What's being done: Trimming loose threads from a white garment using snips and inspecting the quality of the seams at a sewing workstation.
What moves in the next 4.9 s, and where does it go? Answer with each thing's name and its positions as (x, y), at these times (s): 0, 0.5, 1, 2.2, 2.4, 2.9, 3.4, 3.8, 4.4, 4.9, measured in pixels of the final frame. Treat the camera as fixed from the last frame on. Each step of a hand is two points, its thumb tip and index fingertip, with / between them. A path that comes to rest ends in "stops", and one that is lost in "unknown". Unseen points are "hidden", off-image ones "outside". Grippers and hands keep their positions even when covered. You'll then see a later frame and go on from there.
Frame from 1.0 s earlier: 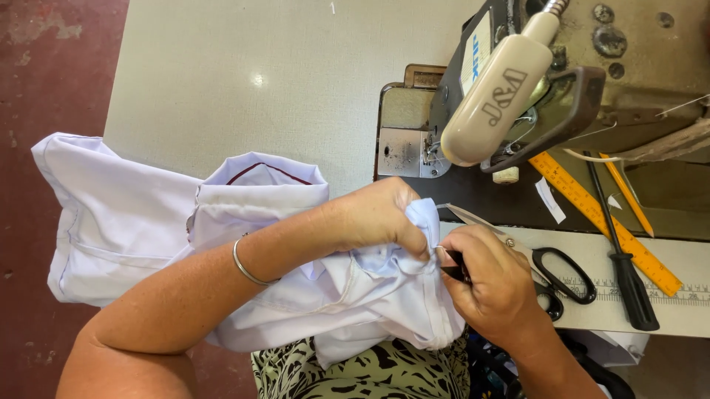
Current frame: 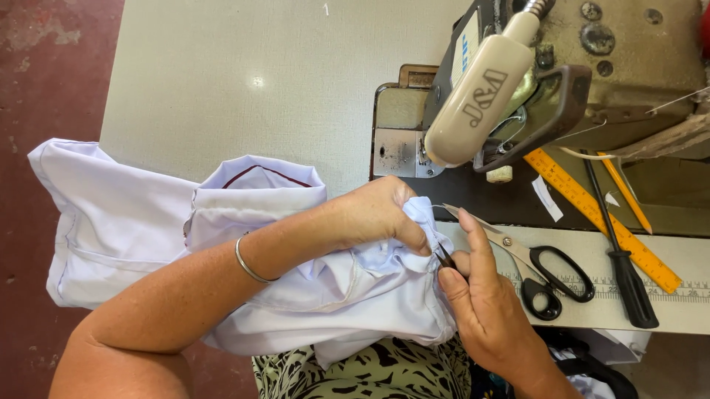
small black thread snips: (447, 259) (444, 253) (442, 251) (474, 242) (472, 240) (442, 269) (440, 254) (439, 252) (449, 262) (437, 256)
left hand: (427, 253)/(422, 241) (427, 256)/(418, 245) (426, 258)/(412, 243) (419, 261)/(430, 248) (419, 260)/(428, 247) (425, 256)/(420, 246) (424, 258)/(416, 246) (423, 258)/(412, 246) stops
right hand: (447, 272)/(464, 212) (446, 265)/(454, 209) (446, 260)/(450, 211) (450, 234)/(445, 236) (450, 230)/(446, 234) (442, 284)/(454, 224) (442, 267)/(450, 214) (442, 264)/(447, 216) (452, 275)/(450, 233) (442, 268)/(440, 224)

